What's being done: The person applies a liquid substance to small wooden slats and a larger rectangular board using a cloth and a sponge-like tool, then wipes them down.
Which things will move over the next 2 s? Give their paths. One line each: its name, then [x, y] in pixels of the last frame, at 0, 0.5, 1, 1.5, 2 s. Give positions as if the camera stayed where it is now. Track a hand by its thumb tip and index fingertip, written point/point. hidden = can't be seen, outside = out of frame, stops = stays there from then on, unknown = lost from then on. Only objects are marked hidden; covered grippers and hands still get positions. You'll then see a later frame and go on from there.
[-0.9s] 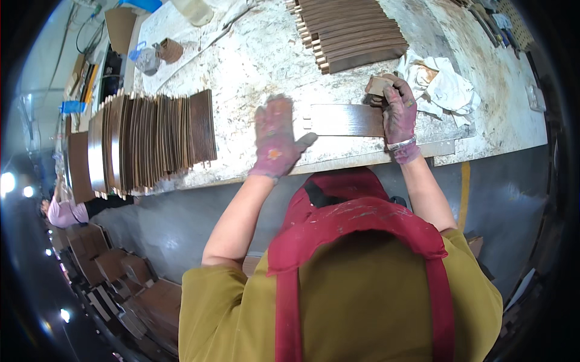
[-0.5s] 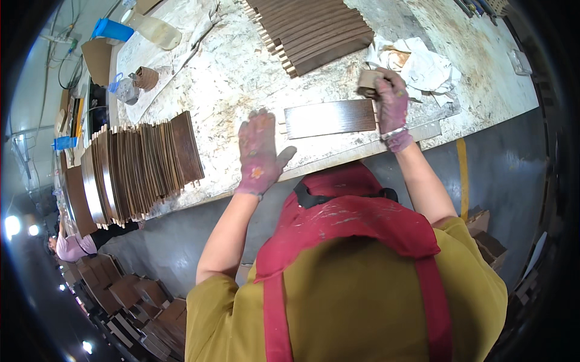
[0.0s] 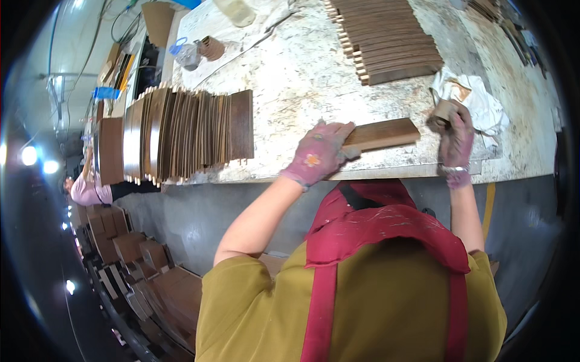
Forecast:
glossy brown wooden slat: [373, 136] [300, 118] [235, 128] [235, 128] [245, 125]
brown sponge-like block: [443, 114] [432, 119] [463, 85] [471, 106] [463, 111]
left hand: [353, 150]/[348, 126] [307, 136]/[287, 112] [313, 105]/[301, 79] [344, 97]/[334, 71] [263, 143]/[244, 129]
right hand: [451, 111]/[446, 100] [439, 117]/[434, 107] [468, 86]/[464, 79] [480, 108]/[473, 99] [474, 111]/[464, 100]

